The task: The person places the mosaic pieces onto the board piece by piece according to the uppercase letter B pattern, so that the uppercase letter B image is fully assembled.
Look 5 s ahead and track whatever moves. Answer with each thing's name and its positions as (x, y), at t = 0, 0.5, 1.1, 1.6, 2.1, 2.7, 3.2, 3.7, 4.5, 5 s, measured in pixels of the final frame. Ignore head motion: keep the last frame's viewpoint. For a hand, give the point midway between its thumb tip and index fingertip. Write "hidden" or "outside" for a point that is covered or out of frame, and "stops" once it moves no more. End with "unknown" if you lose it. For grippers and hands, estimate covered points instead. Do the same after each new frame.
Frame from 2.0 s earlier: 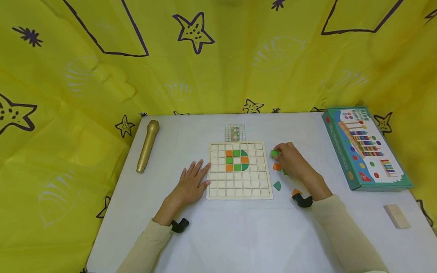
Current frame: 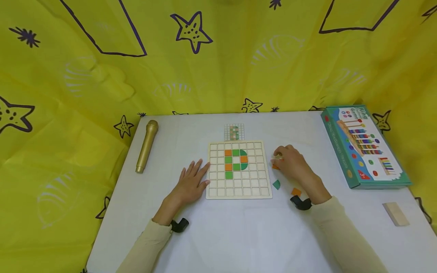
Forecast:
orange square tile: hidden (284, 158) (282, 157) (275, 157) (245, 170) (237, 174) stops
teal quarter-circle tile: (293, 168) (293, 168) (293, 168) (293, 168) (293, 168) (293, 168) (293, 168) (293, 168) (293, 162) (263, 167)
right hand: (276, 160) (287, 157) (285, 157) (278, 158) (247, 171) (239, 179) (254, 172) (295, 167) (295, 164) (266, 170)

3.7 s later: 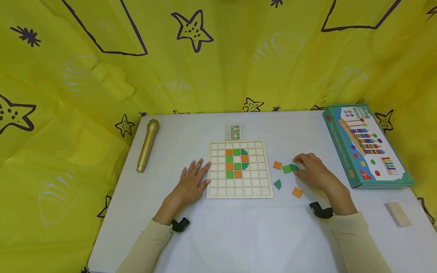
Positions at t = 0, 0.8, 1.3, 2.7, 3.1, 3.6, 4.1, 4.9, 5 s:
teal quarter-circle tile: (294, 167) (294, 162) (264, 167) (246, 174) stops
orange square tile: (277, 165) (277, 165) hidden hidden (278, 164) (276, 162) (267, 158) (231, 182) (229, 183)
right hand: (296, 167) (296, 164) (267, 169) (258, 171) (278, 163) (279, 163) (270, 159) (233, 185) (233, 186)

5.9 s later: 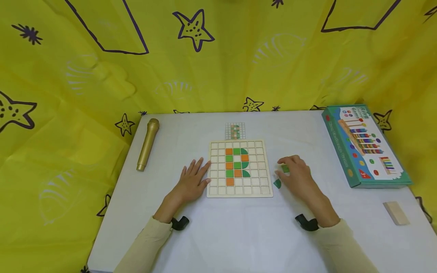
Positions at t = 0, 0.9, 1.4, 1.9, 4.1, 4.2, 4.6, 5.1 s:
green square tile: (301, 171) (298, 169) (280, 166) (249, 182) stops
green square tile: (285, 168) (285, 168) (285, 168) (285, 168) (264, 167) (256, 172) (234, 189) (230, 190)
right hand: (281, 169) (302, 170) (284, 169) (252, 184) (267, 169) (259, 172) (236, 192) (233, 195)

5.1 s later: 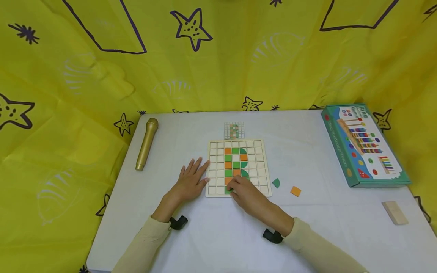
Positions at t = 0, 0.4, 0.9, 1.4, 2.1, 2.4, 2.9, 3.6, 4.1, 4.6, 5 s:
orange square tile: (296, 191) (296, 191) (296, 191) (296, 192) (283, 178) (254, 185) (237, 189) stops
right hand: (232, 195) (240, 194) (290, 188) (299, 193) (287, 181) (258, 187) (241, 193) (254, 190) (278, 182) stops

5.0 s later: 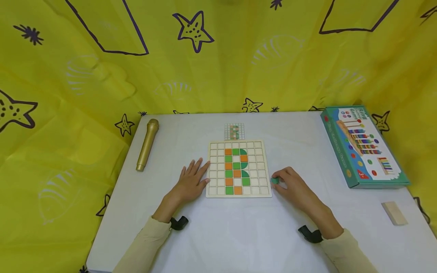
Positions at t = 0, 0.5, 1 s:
teal quarter-circle tile: (275, 181) (252, 192) (246, 189)
right hand: (276, 184) (255, 197) (248, 194)

